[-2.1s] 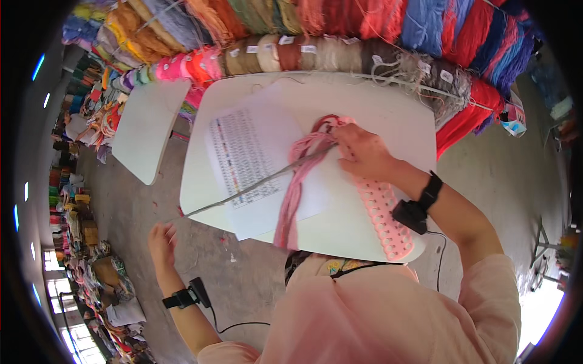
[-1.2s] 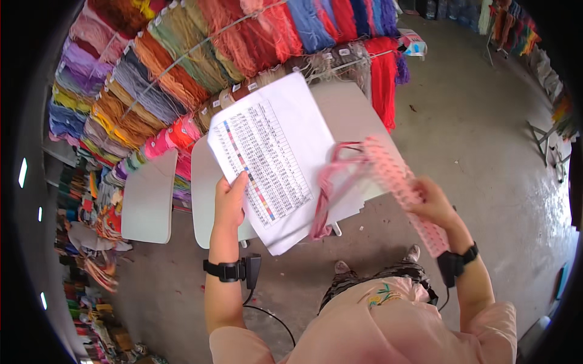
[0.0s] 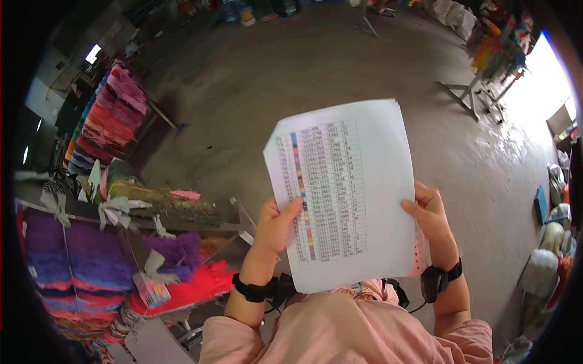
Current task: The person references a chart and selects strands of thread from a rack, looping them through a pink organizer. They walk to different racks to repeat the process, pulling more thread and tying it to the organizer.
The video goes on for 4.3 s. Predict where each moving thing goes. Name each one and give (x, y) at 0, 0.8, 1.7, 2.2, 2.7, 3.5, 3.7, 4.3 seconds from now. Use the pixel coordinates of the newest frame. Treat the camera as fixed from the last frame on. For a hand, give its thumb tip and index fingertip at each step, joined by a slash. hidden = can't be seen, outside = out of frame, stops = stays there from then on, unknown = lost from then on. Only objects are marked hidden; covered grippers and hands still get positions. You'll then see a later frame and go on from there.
printed color chart sheets: (344, 196) (235, 81) (151, 83) (134, 88) (117, 107) (87, 123) (86, 124) (91, 126)
pink thread organizer with threads: (420, 250) (284, 53) (173, 55) (150, 62) (126, 82) (101, 98) (100, 99) (90, 118)
left hand: (298, 203)/(305, 192) (195, 82)/(201, 82) (131, 89)/(135, 90) (118, 95)/(121, 95) (105, 115)/(106, 117) (82, 133)/(81, 134) stops
right hand: (406, 202)/(397, 197) (260, 53)/(257, 60) (162, 62)/(162, 67) (142, 70)/(142, 74) (119, 91)/(120, 93) (101, 96)/(103, 95) (100, 98)/(101, 98) (90, 114)/(89, 114)

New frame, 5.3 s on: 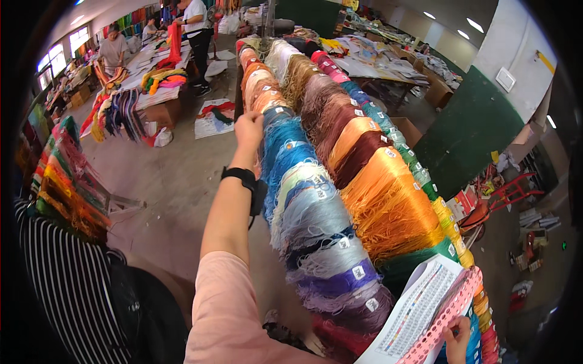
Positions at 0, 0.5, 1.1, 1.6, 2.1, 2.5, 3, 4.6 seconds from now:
pink thread organizer with threads: (448, 317) (454, 309) (453, 308) (454, 307) (454, 307) (454, 308) (455, 306) (491, 328)
blue-gray thread strand: hidden hidden hidden hidden (267, 105) (266, 108) (271, 131) (450, 347)
left hand: (261, 116)/(259, 116) (262, 112)/(260, 114) (267, 116)/(265, 116) (264, 109)/(264, 113) (259, 102)/(260, 105) (262, 108)/(260, 113) (275, 119)/(278, 118) outside
right hand: (449, 328)/(451, 329) (447, 333)/(450, 333) (447, 332)/(451, 335) (445, 333)/(451, 334) (446, 333)/(451, 334) (447, 333)/(452, 334) (445, 332)/(451, 336) outside/(483, 354)

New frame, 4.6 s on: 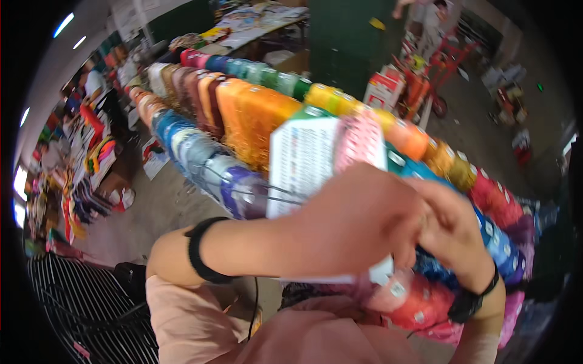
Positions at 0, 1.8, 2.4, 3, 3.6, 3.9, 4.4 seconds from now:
pink thread organizer with threads: (362, 146) (362, 146) (369, 210) (372, 205) (374, 203) (376, 204) (371, 206)
blue-gray thread strand: (282, 194) hidden (353, 144) (369, 142) (368, 139) (367, 141) (352, 143)
left hand: (406, 232)/(408, 233) (314, 192)/(318, 190) (355, 179)/(357, 179) (361, 148)/(366, 150) (362, 143)/(366, 152) (364, 145)/(365, 152) (335, 139)/(340, 140)

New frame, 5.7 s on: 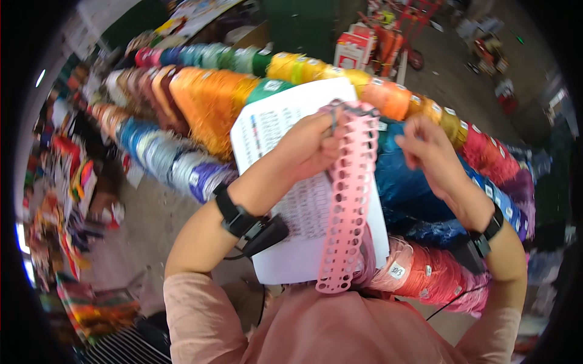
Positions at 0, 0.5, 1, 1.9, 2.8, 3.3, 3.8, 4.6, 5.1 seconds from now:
printed color chart sheets: (305, 191) (305, 191) (305, 191) (310, 179) (313, 179) (314, 179) (318, 184) stops
pink thread organizer with threads: (352, 198) (439, 199) (461, 169) (472, 182) (487, 230) (491, 250) (485, 248) (484, 243) (489, 247)
blue-gray thread strand: (346, 109) (360, 131) (336, 116) (345, 125) hidden hidden hidden hidden hidden
left hand: (347, 108)/(361, 119) (306, 126)/(311, 136) (165, 147)/(169, 142) (258, 148)/(253, 131) (260, 146)/(260, 129) (258, 143)/(257, 127) (243, 164)/(223, 143) (248, 247)/(249, 236) (273, 243)/(273, 232)
right hand: (399, 141)/(403, 134) (441, 137)/(427, 137) (466, 119)/(458, 121) (474, 132)/(461, 130) unknown

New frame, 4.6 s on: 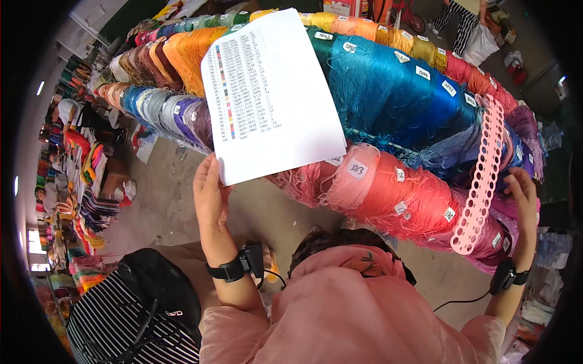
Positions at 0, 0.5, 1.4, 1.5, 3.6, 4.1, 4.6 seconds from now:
printed color chart sheets: (271, 98) (275, 100) (253, 117) (248, 121) outside (147, 16) (128, 42)
left hand: (213, 160)/(217, 154) (237, 157)/(240, 150) (221, 197)/(222, 184) (221, 203)/(221, 190) (150, 39)/(155, 33) (127, 58)/(132, 54) (114, 83)/(118, 78)
right hand: (512, 178)/(510, 171) (494, 180)/(495, 168) (482, 179)/(480, 165) (480, 179)/(479, 163) unknown

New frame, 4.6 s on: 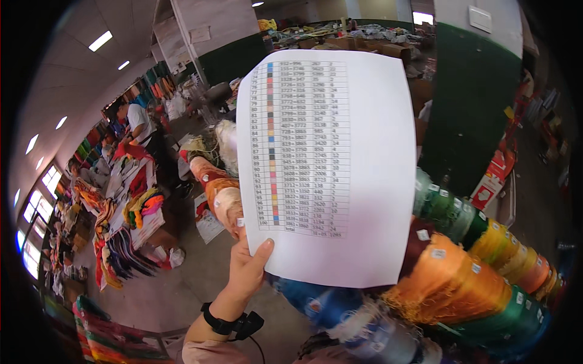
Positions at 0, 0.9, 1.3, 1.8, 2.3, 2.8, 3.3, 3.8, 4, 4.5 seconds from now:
printed color chart sheets: (326, 168) (262, 167) (267, 196) (268, 198) (269, 194) (273, 201) stops
pink thread organizer with threads: hidden (448, 205) (317, 213) (308, 222) (304, 219) (308, 224) stops
left hand: (269, 242)/(274, 229) (221, 223)/(228, 216) (225, 216)/(234, 215) (216, 226)/(224, 220) (221, 218)/(223, 212) (204, 207)/(207, 205) (193, 195)/(196, 192) (192, 206)/(195, 205) (197, 210)/(200, 209) (217, 209)/(229, 221)
right hand: (521, 286)/(512, 274) (461, 228)/(457, 218) (327, 237)/(341, 224) (318, 238)/(333, 229) (309, 239)/(323, 232) (339, 243)/(342, 240) (197, 212)/(200, 206) (210, 215)/(214, 210) (220, 225)/(224, 220) (218, 223)/(224, 216)

